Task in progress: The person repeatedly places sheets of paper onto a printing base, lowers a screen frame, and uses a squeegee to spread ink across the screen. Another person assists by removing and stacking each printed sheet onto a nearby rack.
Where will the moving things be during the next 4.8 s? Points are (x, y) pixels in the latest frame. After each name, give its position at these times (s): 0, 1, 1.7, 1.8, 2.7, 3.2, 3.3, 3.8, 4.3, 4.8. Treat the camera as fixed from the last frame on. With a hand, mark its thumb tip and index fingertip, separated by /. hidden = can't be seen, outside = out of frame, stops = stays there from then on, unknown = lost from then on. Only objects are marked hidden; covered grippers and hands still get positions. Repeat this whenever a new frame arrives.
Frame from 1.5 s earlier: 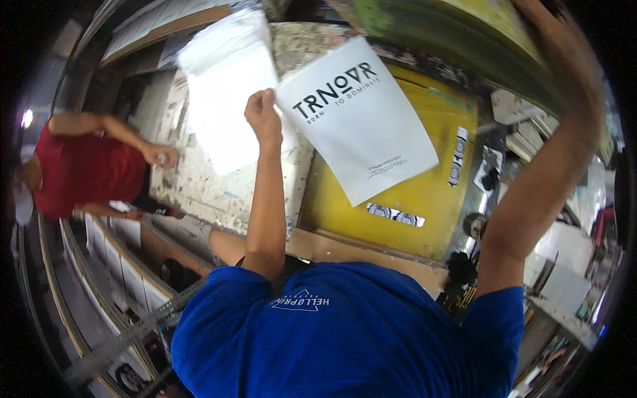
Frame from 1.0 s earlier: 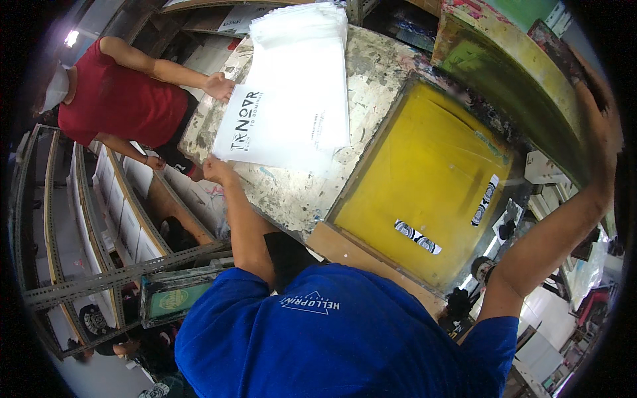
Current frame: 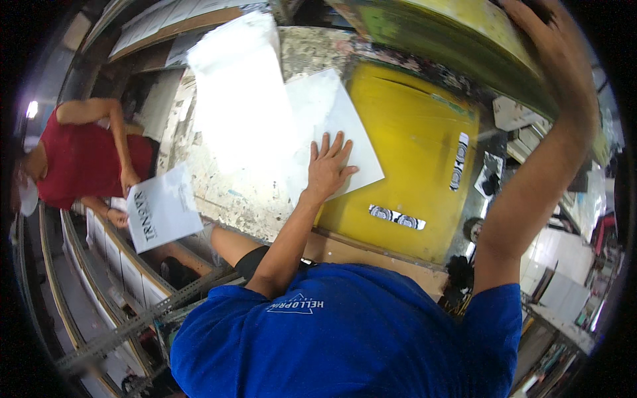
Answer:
wooden screen printing frame: (458, 42) (480, 76) (414, 145) (413, 143) (403, 143) (414, 143) (417, 144) (451, 128) (508, 63) (481, 53)
ink-stained red squeegee: (532, 10) hidden (400, 205) (403, 207) (427, 68) (429, 140) (426, 170) (494, 129) (502, 81) (503, 40)
white paper sheet: (330, 134) (414, 152) hidden hidden hidden hidden hidden (433, 188) (413, 153) (391, 134)
left hand: (357, 169)/(352, 143) (422, 204)/(432, 182) (341, 217)/(324, 184) (340, 215)/(325, 185) (338, 219)/(324, 192) (337, 217)/(321, 190) (334, 215)/(320, 190) (331, 116)/(307, 96) (389, 87)/(386, 80) (310, 91)/(307, 90)
right hand: (513, 13)/outside (506, 5)/outside (398, 201)/(394, 177) (394, 206)/(389, 179) (428, 71)/(419, 50) (422, 142)/(410, 121) (420, 171)/(406, 147) (462, 154)/(474, 90) (513, 36)/(510, 17) (506, 27)/(504, 5)

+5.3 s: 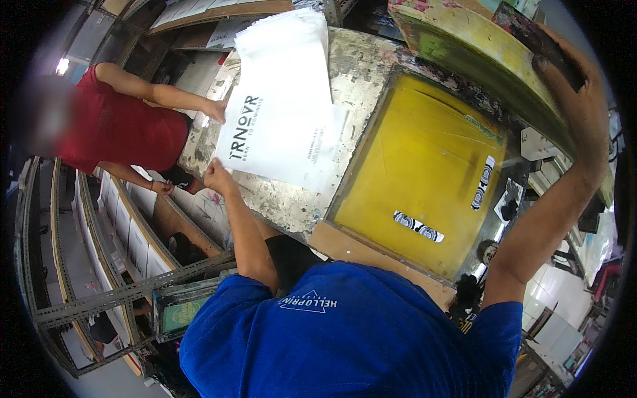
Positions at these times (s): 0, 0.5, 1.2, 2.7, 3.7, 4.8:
wooden screen printing frame: (488, 70) (487, 69) (501, 77) (496, 108) (439, 156) (446, 160)
ink-stained red squeegee: (538, 42) (537, 43) (559, 79) hidden (453, 155) (462, 152)
white paper sheet: (282, 137) (205, 171) (205, 171) hidden hidden hidden
white paper sheet: hidden (289, 94) (409, 138) (446, 169) hidden hidden
left hand: (214, 157)/(214, 159) (328, 128)/(323, 124) (411, 173)/(414, 147) (441, 195)/(446, 157) (364, 218)/(352, 188) (361, 213)/(349, 190)
right hand: (545, 65)/(541, 32) (545, 66)/(539, 33) (524, 63)/(533, 38) (523, 100)/(527, 67) (447, 163)/(447, 130) (468, 156)/(472, 122)

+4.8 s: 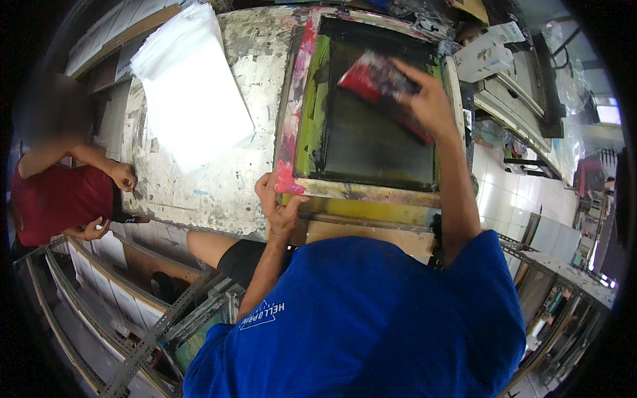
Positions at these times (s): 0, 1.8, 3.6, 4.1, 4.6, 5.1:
wooden screen printing frame: (376, 107) outside hidden hidden (430, 33) (380, 110)
ink-stained red squeegee: (391, 95) outside hidden hidden hidden (395, 161)
white paper sheet: hidden (247, 124) (164, 189) (164, 189) (164, 189) hidden
white paper sheet: hidden hidden (316, 107) (375, 114) (376, 117) hidden
left hand: (304, 193)/(283, 173) (169, 147)/(170, 146) (338, 143)/(332, 117) (390, 158)/(396, 132) (387, 151)/(391, 120) (312, 192)/(288, 163)
right hand: (399, 97)/(394, 61) outside unknown

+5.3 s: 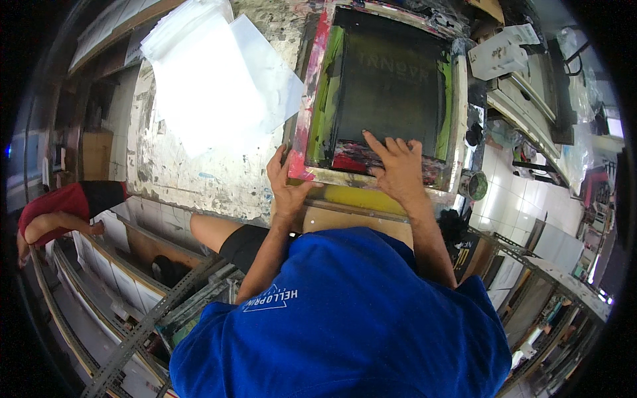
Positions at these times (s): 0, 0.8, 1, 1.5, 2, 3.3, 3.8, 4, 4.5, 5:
wooden screen printing frame: (383, 99) (376, 101) (376, 99) (389, 96) (427, 31) outside outside outside outside (445, 18)
ink-stained red squeegee: (388, 165) (393, 25) (394, 22) (403, 124) (486, 14) hidden hidden hidden hidden hidden
white paper sheet: hidden hidden hidden hidden (415, 103) (213, 129) (202, 136) stops
white paper sheet: (265, 80) (265, 80) (265, 80) (265, 80) (265, 80) (265, 80) (296, 74) (349, 82) (367, 93) (388, 106)
left hand: (319, 181)/(295, 152) (319, 187)/(296, 158) (319, 188)/(297, 158) (315, 178)/(289, 152) (324, 40)/(315, 30) (154, 168)/(153, 171) (335, 98)/(327, 74) (387, 130)/(389, 99) unknown
right hand: (375, 166)/(366, 137) (391, 27)/(383, 4) (389, 25)/(377, 6) (396, 129)/(381, 104) (465, 32)/outside unknown

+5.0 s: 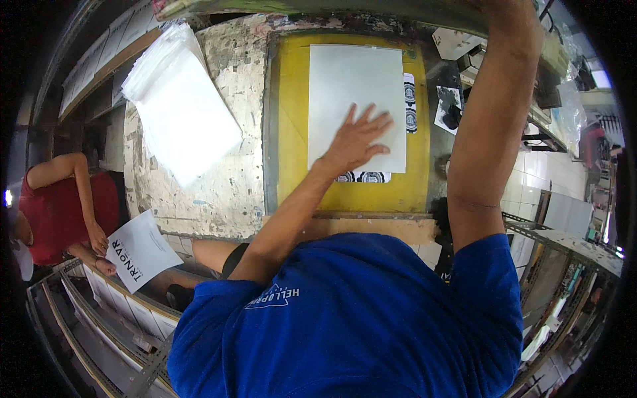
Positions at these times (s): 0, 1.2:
wooden screen printing frame: (358, 8) (351, 103)
left hand: (386, 154)/(389, 119) (301, 197)/(278, 175)
right hand: outside (356, 60)/(343, 34)

